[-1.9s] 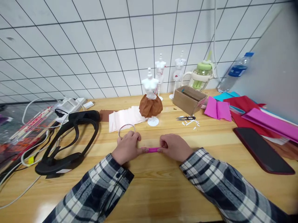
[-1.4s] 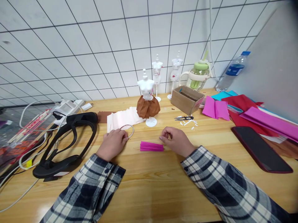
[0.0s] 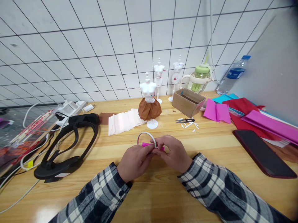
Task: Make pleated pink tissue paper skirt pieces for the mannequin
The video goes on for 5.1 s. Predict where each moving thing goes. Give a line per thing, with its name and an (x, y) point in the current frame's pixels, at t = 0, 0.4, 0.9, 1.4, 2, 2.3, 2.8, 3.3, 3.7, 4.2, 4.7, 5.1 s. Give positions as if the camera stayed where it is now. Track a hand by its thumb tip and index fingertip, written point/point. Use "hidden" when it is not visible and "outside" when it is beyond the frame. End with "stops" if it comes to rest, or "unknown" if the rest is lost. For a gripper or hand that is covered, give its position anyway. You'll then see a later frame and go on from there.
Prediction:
thin roll of double-sided tape: (146, 142) (145, 141) (124, 126) (128, 131) stops
short white tape strip: hidden hidden (159, 150) (153, 147) (152, 144) (152, 143) (151, 146) (150, 147) (150, 147) (151, 145) (157, 146) (178, 120)
left hand: (152, 155)/(156, 148) (151, 152)/(155, 146) (128, 132)/(132, 136) (146, 142)/(149, 144) (152, 148)/(154, 150) (150, 148)/(156, 150) (151, 150)/(155, 149) (148, 150)/(150, 152) (147, 149)/(150, 151) (150, 150)/(153, 152) (152, 153)/(157, 153) (151, 155)/(157, 156)
right hand: (154, 150)/(158, 151) (158, 144)/(156, 145) (164, 151)/(162, 153) (157, 147)/(158, 147) (160, 142)/(160, 141) (156, 147)/(153, 145) (157, 149)/(154, 150) (153, 151)/(150, 151) (153, 151)/(149, 150) (154, 150)/(151, 150) (157, 144)/(160, 145) (179, 121)/(181, 120)

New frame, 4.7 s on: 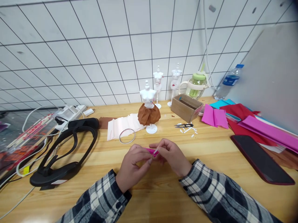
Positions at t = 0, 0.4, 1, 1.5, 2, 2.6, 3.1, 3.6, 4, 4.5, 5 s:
pleated magenta tissue paper piece: (152, 152) (152, 152) (152, 152) (152, 152) (153, 154) (157, 157) stops
short white tape strip: (156, 152) (177, 125) hidden hidden hidden hidden hidden hidden hidden hidden hidden
left hand: (151, 158)/(156, 159) (150, 161)/(156, 162) (148, 160)/(154, 161) (148, 159)/(154, 160) (154, 159)/(154, 143) (154, 158)/(155, 159) (154, 160)/(160, 159) (154, 161)/(160, 159) (155, 161)/(162, 158) stops
right hand: (156, 149)/(159, 150) (178, 126)/(180, 125) (169, 136)/(166, 135) (152, 157)/(151, 155) (162, 143)/(158, 141) (165, 154)/(160, 147) (165, 155)/(163, 158) (164, 156)/(162, 159) (167, 160)/(166, 164) (169, 160)/(163, 162) (170, 161)/(166, 162)

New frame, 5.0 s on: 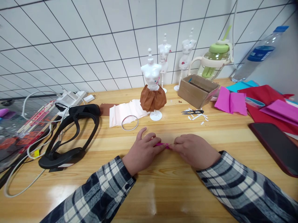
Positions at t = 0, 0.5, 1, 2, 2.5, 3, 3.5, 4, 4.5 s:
right hand: (175, 149)/(170, 150) (176, 149)/(171, 149) (176, 150)/(171, 152) (172, 151)/(165, 142) (169, 146)/(164, 142) (167, 148)/(163, 144) (167, 148)/(161, 145) (169, 149)/(163, 144) (167, 147)/(163, 146)

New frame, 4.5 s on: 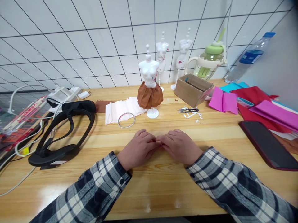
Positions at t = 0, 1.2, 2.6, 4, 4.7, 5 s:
pleated magenta tissue paper piece: (159, 143) (158, 144) (158, 144) (153, 143) (155, 141) (156, 138)
left hand: (157, 148)/(160, 147) (154, 144)/(160, 144) (154, 144)/(161, 144) (154, 144)/(159, 143) (150, 142)/(153, 141) (148, 137)/(149, 135)
right hand: (163, 143)/(159, 142) (163, 145)/(159, 141) (166, 147)/(162, 138) (165, 144)/(163, 133) (166, 139)/(169, 130) (167, 140)/(167, 130)

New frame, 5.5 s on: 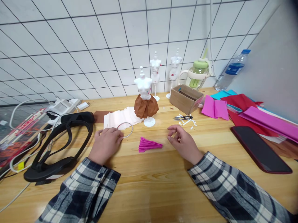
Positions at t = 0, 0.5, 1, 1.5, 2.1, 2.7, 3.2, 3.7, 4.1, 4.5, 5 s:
thin roll of double-sided tape: (124, 130) (148, 136) (147, 142) (146, 142) (114, 121) (121, 127) stops
short white tape strip: hidden hidden hidden hidden (160, 142) (155, 151) (157, 154) (154, 141) (153, 144) (155, 152) (154, 152)
left hand: (122, 137)/(122, 138) (146, 148)/(149, 148) (152, 153)/(157, 150) (151, 153)/(156, 150) (119, 127)/(119, 127) (155, 153)/(154, 152) (153, 156)/(154, 158) (151, 154)/(157, 145) (151, 155)/(157, 149) (150, 155)/(157, 152) (149, 155)/(152, 158)
right hand: (169, 138)/(168, 130) (159, 150)/(159, 136) (158, 149)/(157, 144) (158, 149)/(159, 139) (166, 144)/(166, 146) (158, 150)/(159, 151) (163, 141)/(161, 141) (159, 147)/(156, 145) (159, 152)/(157, 151) stops

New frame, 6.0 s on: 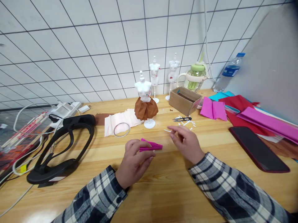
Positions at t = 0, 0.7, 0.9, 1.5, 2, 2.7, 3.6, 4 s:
pleated magenta tissue paper piece: (151, 146) (151, 146) (151, 146) (155, 152) (154, 150) (151, 153) (153, 157) (155, 158)
left hand: (149, 155)/(156, 155) (152, 157)/(159, 152) (158, 155)/(158, 137) (160, 155)/(159, 149) (154, 149)/(156, 150) (156, 150)/(157, 151) (149, 157)/(156, 160) (150, 157)/(153, 160)
right hand: (171, 135)/(167, 129) (162, 154)/(164, 156) (170, 136)/(163, 130) (164, 149)/(156, 131) (165, 151)/(161, 127) (163, 149)/(161, 128) (163, 157)/(159, 159) (165, 157)/(157, 154)

